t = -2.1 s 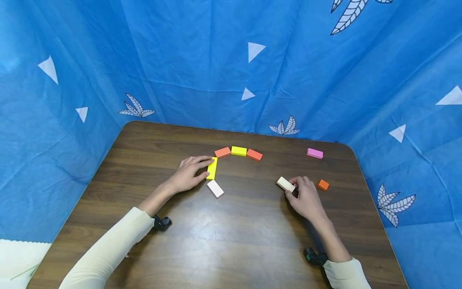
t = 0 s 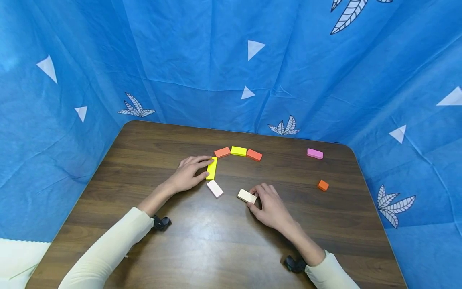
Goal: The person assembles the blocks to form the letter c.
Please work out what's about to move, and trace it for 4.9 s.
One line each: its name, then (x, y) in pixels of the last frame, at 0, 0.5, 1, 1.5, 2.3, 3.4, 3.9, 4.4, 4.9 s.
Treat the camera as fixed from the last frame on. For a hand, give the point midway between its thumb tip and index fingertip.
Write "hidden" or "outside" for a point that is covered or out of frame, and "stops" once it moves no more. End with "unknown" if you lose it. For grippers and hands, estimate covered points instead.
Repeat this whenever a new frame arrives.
cream rectangular block: (247, 197) (237, 200) (232, 199) stops
right hand: (249, 202) (239, 206) (234, 205) (233, 204) (256, 188) (312, 158) (319, 155) (320, 157) (319, 159)

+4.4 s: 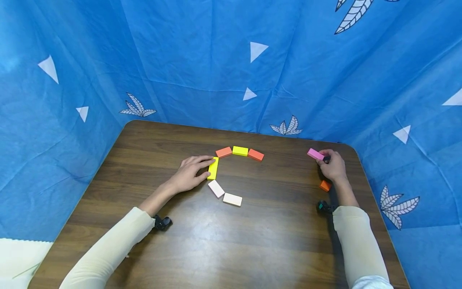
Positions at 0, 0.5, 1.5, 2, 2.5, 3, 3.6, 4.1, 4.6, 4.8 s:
pink rectangular block: (315, 154) (315, 156) (309, 162) (302, 167) (295, 175) (285, 183) (273, 191) (264, 196) (256, 199) (254, 201)
right hand: (322, 158) (321, 159) (315, 164) (308, 169) (300, 177) (290, 185) (277, 192) (267, 198) (259, 202) (258, 203)

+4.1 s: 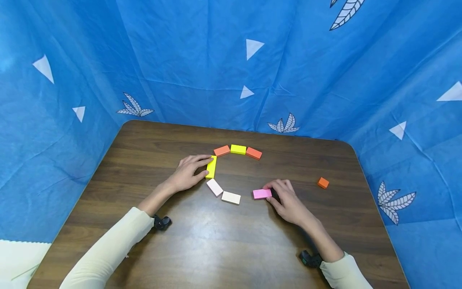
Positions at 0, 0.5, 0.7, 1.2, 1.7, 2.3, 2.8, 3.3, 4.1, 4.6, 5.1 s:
pink rectangular block: (262, 193) (254, 197) (252, 199) stops
small orange block: (323, 183) (323, 183) (323, 183) (323, 183) (323, 183) (323, 183) (323, 183) (323, 181) (315, 181) (302, 184) (291, 187)
right hand: (265, 196) (257, 199) (256, 201) (253, 201) (255, 199) (301, 183) (322, 184) (326, 184) (319, 183) (304, 185) (293, 190)

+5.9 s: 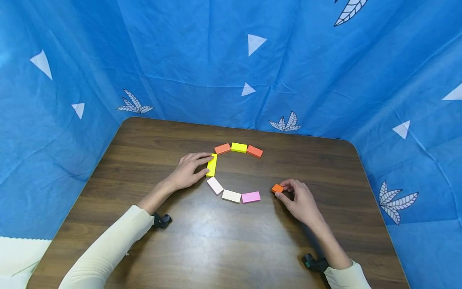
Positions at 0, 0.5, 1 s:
small orange block: (277, 189) (269, 189) (264, 190)
right hand: (280, 192) (270, 192) (265, 194)

